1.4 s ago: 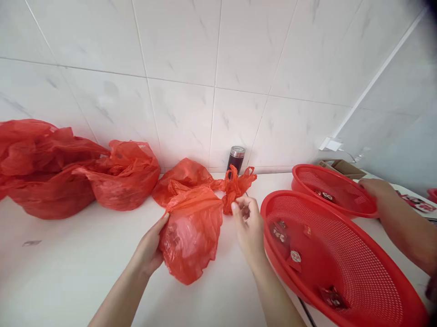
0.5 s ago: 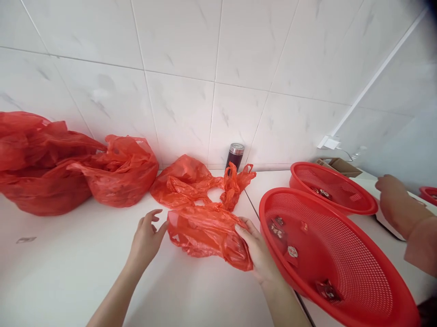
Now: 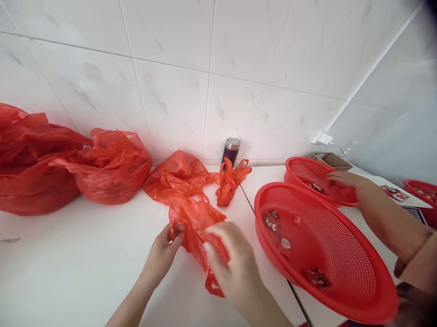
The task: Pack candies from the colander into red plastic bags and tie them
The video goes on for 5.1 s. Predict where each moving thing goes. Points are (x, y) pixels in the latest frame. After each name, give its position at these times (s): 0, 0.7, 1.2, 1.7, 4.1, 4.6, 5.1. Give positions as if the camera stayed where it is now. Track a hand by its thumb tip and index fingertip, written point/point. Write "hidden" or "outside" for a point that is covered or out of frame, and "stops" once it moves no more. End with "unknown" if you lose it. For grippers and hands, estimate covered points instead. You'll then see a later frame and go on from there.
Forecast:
red plastic bag: (199, 234) (194, 246) (220, 273) (215, 294) hidden (223, 277) (217, 281)
bunch of dark red wrapped candies: (271, 220) (271, 220) (272, 220) hidden (209, 259) stops
bunch of red wrapped candies: (318, 278) (318, 278) (318, 278) (318, 278) hidden (272, 202) (218, 241)
left hand: (187, 231)/(184, 232) (168, 243)/(152, 216) (178, 260)/(175, 223) (171, 268)/(181, 254) unknown
right hand: (212, 243)/(207, 233) (227, 259)/(229, 225) (278, 200)/(278, 194) unknown

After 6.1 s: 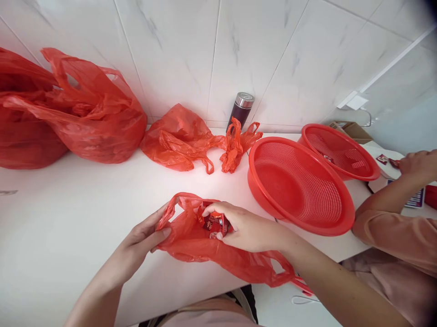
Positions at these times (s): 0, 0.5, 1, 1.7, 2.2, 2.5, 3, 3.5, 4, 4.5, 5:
red plastic bag: (215, 241) (216, 238) (220, 231) (209, 199) (164, 191) (171, 166) (162, 187) (188, 191) (192, 193) (201, 208) (197, 202)
left hand: (170, 224)/(174, 198) (168, 229)/(176, 202) (108, 184)/(119, 173) (181, 165)/(193, 122) (191, 121)/(192, 151) (174, 112)/(176, 141) (136, 137)/(139, 148) (204, 154)/(201, 169) (201, 158)/(206, 171) (181, 172)/(202, 169) (164, 184)/(174, 187)
right hand: (225, 238)/(201, 219) (248, 244)/(227, 229) (337, 224)/(308, 210) (294, 120)/(247, 128) (202, 134)/(198, 122) unknown

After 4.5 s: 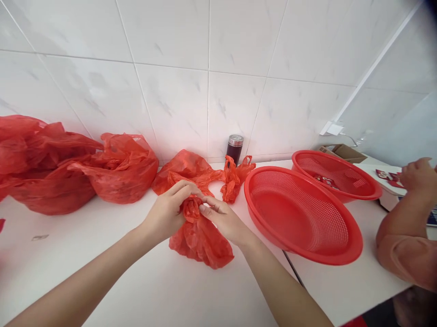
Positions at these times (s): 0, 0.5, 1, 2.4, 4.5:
red plastic bag: (200, 238) (200, 234) (202, 238) (115, 219) (57, 249)
left hand: (185, 207)/(201, 203) (171, 218)/(179, 222) (187, 214)/(188, 219) (108, 225)/(106, 238) (61, 226)/(45, 222)
right hand: (200, 205)/(193, 204) (225, 202)/(225, 208) (216, 221)/(217, 220) (217, 216)/(223, 226) (241, 218)/(240, 219)

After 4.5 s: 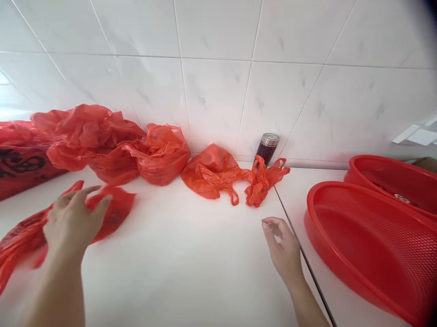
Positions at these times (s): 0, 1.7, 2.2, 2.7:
red plastic bag: (263, 181) (263, 181) (263, 181) (255, 200)
red plastic colander: (379, 254) (409, 249) (406, 217) (403, 192)
red plastic colander: (396, 184) (393, 160) (411, 199) outside
left hand: (116, 192)/(107, 187) (352, 299)/(363, 301) (291, 204)/(296, 189) (241, 217)/(241, 206)
right hand: (266, 224)/(265, 225) (414, 169)/(412, 170) unknown

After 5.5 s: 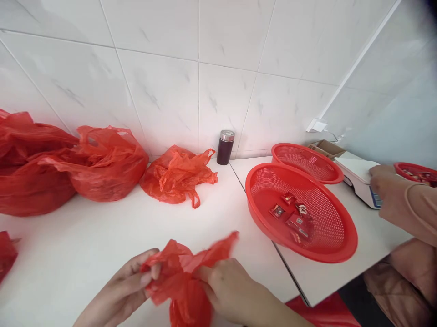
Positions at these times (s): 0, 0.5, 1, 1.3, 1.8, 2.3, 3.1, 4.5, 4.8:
red plastic bag: (188, 282) (177, 272) (197, 240) (201, 242) (208, 258) (205, 251) (213, 257) (208, 245) (208, 243)
pair of red wrapped candies: (282, 206) (282, 206) (282, 206) (282, 206) (282, 206) (282, 206) (271, 200) (206, 238) (207, 230)
left hand: (155, 267)/(154, 275) (143, 261)/(152, 227) (167, 266)/(174, 260) (186, 234)/(195, 232) (173, 265)/(198, 251) (176, 267)/(190, 232) (173, 246)/(182, 231) (184, 219)/(187, 209) (183, 219)/(186, 208)
right hand: (204, 283)/(198, 288) (195, 286)/(195, 284) (220, 258)/(219, 240) (224, 281)/(210, 256) (224, 235)/(220, 241) (233, 275)/(217, 232) (269, 208)/(265, 200) (207, 236)/(199, 225) (221, 231)/(211, 217)

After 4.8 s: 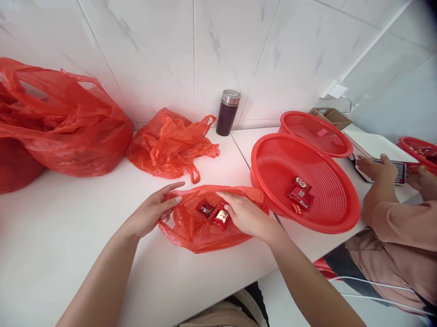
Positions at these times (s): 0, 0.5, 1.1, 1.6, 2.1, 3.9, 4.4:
bunch of red and white wrapped candies: (300, 193) (301, 195) (293, 170) (220, 210) (228, 220) (229, 224) (229, 224)
small red wrapped candy: (297, 208) (297, 208) (297, 208) (297, 208) (297, 208) hidden (233, 197)
left hand: (183, 197)/(185, 184) (178, 198)/(174, 177) (171, 194)/(172, 187) (177, 203)/(174, 213) stops
right hand: (226, 208)/(213, 193) (290, 187)/(295, 169) (292, 161)/(292, 155) (215, 216)/(223, 203) (239, 210)/(241, 207) unknown

